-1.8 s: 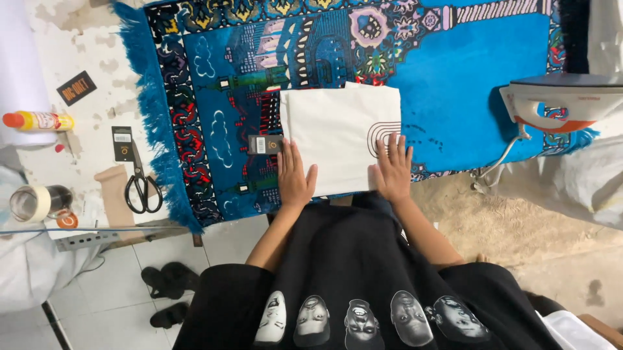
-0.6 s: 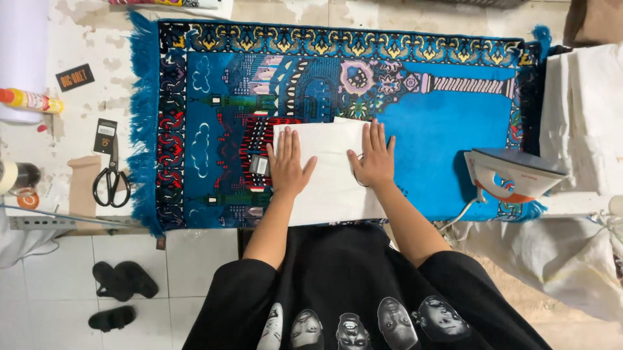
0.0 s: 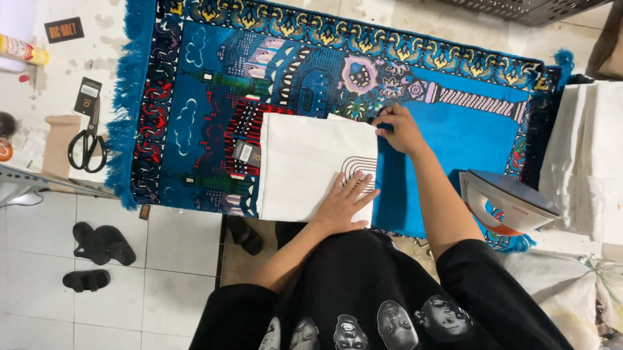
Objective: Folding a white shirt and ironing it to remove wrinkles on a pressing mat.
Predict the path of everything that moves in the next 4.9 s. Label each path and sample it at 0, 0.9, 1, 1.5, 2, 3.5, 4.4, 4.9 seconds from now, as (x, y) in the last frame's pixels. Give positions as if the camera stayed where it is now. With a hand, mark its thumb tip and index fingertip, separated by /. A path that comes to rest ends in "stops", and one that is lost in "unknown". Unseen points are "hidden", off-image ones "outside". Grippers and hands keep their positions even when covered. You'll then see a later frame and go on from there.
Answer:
left hand: (368, 223)/(381, 191) (363, 216)/(373, 185) (365, 215)/(371, 187) (317, 198)/(306, 177) (290, 208)/(270, 187) (301, 143)/(281, 114) (311, 191)/(305, 167) (341, 199)/(329, 178)
right hand: (374, 134)/(373, 123) (398, 101)/(396, 103) (377, 121)/(389, 105) (352, 160)/(362, 133) (343, 220)/(340, 191) (346, 168)/(368, 145) (472, 278)/(467, 284) outside

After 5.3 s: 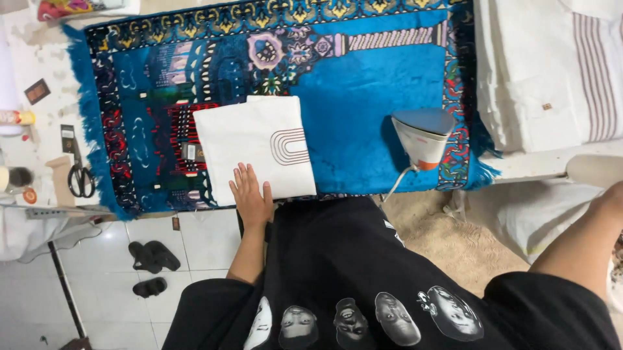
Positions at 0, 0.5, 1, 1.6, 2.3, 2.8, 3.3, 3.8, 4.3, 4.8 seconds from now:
white spray bottle with blue nozzle: (518, 194) (368, 236) (269, 228) (240, 216) (282, 250) (269, 208) (397, 230) (491, 152) (499, 156) (499, 156)
left hand: (266, 183)/(248, 165) (226, 187)/(205, 170) (226, 202)/(215, 177) (221, 208)/(211, 181) (227, 207)/(216, 178) (218, 207)/(206, 179) (230, 234)/(228, 223) (247, 241)/(238, 233) (245, 231)/(252, 227) (224, 216)/(221, 212)

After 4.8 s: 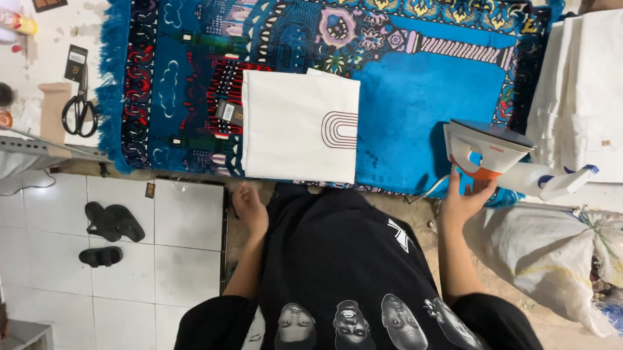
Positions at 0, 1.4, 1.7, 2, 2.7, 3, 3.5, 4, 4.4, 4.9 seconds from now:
white and orange iron: (485, 152) (249, 131) (253, 110) (257, 150) (257, 141) (275, 105) (303, 114) (268, 154) (322, 170) (319, 112)
left hand: (252, 188)/(245, 184) (251, 172)/(251, 169) (253, 172)/(254, 168) (249, 163)/(254, 170) (244, 170)/(245, 175) (244, 163)/(236, 178) (246, 160)/(244, 175) stops
right hand: (453, 171)/(497, 174) (241, 128)/(260, 136) (247, 98)/(262, 108) (256, 144)/(270, 152) (254, 139)/(270, 147) (271, 91)/(288, 105) (305, 95)/(312, 107) (262, 154)/(279, 163) (323, 163)/(327, 170) (318, 97)/(328, 112)

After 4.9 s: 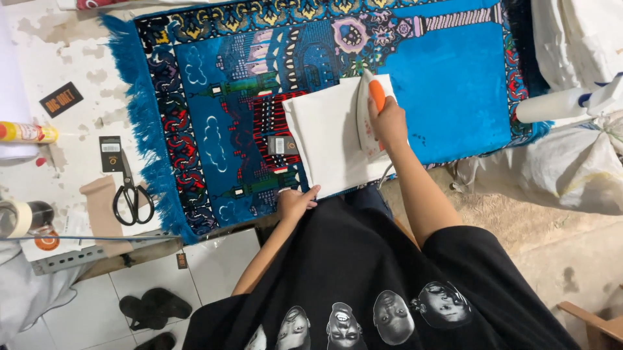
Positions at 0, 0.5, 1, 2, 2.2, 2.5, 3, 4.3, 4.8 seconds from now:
white and orange iron: (373, 113) (340, 123) (337, 147) (365, 112) (327, 136) (337, 181) (398, 161) (323, 140) (355, 169)
left hand: (318, 187)/(312, 198) (316, 181)/(313, 198) (323, 190)/(318, 196) (320, 192)/(317, 196) (324, 197)/(315, 193) (311, 204)/(312, 192) (328, 195)/(317, 195) (323, 194)/(321, 192) (322, 192)/(320, 194)
right hand: (370, 100)/(379, 110) (335, 116)/(348, 120) (333, 139)/(340, 144) (353, 94)/(359, 102) (313, 122)/(321, 127) (332, 185)/(341, 182) (391, 157)/(402, 162) (314, 129)/(322, 135) (353, 171)/(367, 172)

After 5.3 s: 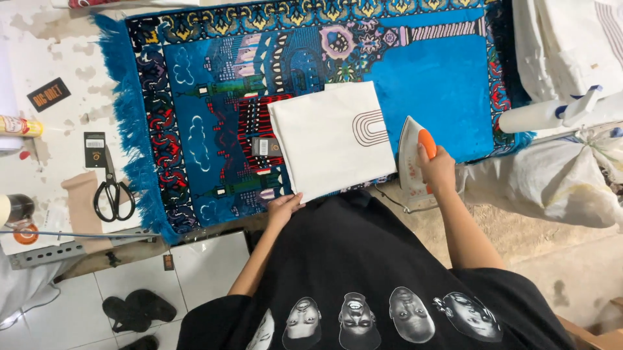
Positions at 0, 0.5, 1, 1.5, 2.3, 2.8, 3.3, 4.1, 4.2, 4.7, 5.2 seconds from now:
folded white shirt with dark stripes and tag: (332, 140) (332, 140) (334, 144) (335, 140) (332, 144) (336, 151) (321, 178) (340, 128) stops
white and orange iron: (416, 160) (479, 93) (474, 111) stops
left hand: (302, 192)/(298, 194) (303, 195)/(300, 193) (312, 181)/(299, 183) (313, 169)/(307, 161) (280, 169)/(295, 152) (291, 147)/(305, 143) (315, 141)/(314, 149) (336, 149)/(305, 146) (337, 152)/(309, 145) (306, 175)/(291, 171) (345, 181)/(327, 155)
right hand: (418, 147)/(426, 157) (466, 107)/(482, 94) (454, 132)/(494, 124) (350, 183)/(349, 144) (362, 169)/(344, 164) (355, 168)/(334, 162) (355, 196)/(330, 194) (377, 124)/(379, 120) (375, 128)/(382, 120) (374, 154)/(385, 138) (382, 158)/(390, 143)

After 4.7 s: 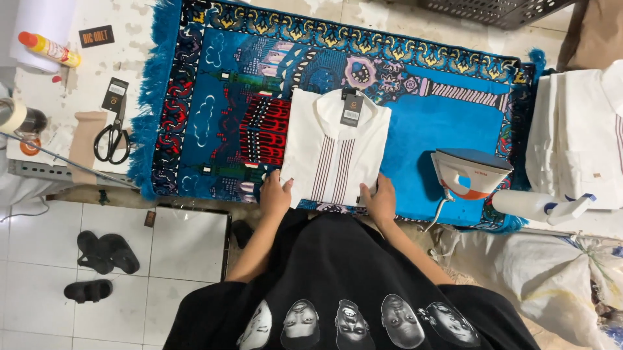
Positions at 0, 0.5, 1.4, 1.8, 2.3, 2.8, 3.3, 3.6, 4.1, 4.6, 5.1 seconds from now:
white spray bottle with blue nozzle: (537, 206) (537, 206) (537, 206) (537, 206) (537, 206) (537, 206) (537, 206) (537, 206) (537, 206) (529, 205) (425, 263)
left hand: (290, 181)/(279, 173) (322, 199)/(313, 170) (296, 103)/(291, 107) (293, 98)/(278, 90) (316, 160)/(299, 131) (310, 121)/(299, 99) (296, 121)/(284, 100) (303, 206)/(291, 158) (264, 169)/(260, 157) (258, 169)/(257, 164) (290, 172)/(279, 148)
right hand: (360, 185)/(376, 173) (365, 191)/(379, 180) (382, 115)/(384, 114) (387, 122)/(402, 112) (350, 171)/(377, 156) (360, 125)/(380, 105) (380, 144)/(396, 126) (353, 234)/(362, 239) (486, 233)/(506, 238) (556, 198)/(559, 204) (426, 250)/(436, 241)

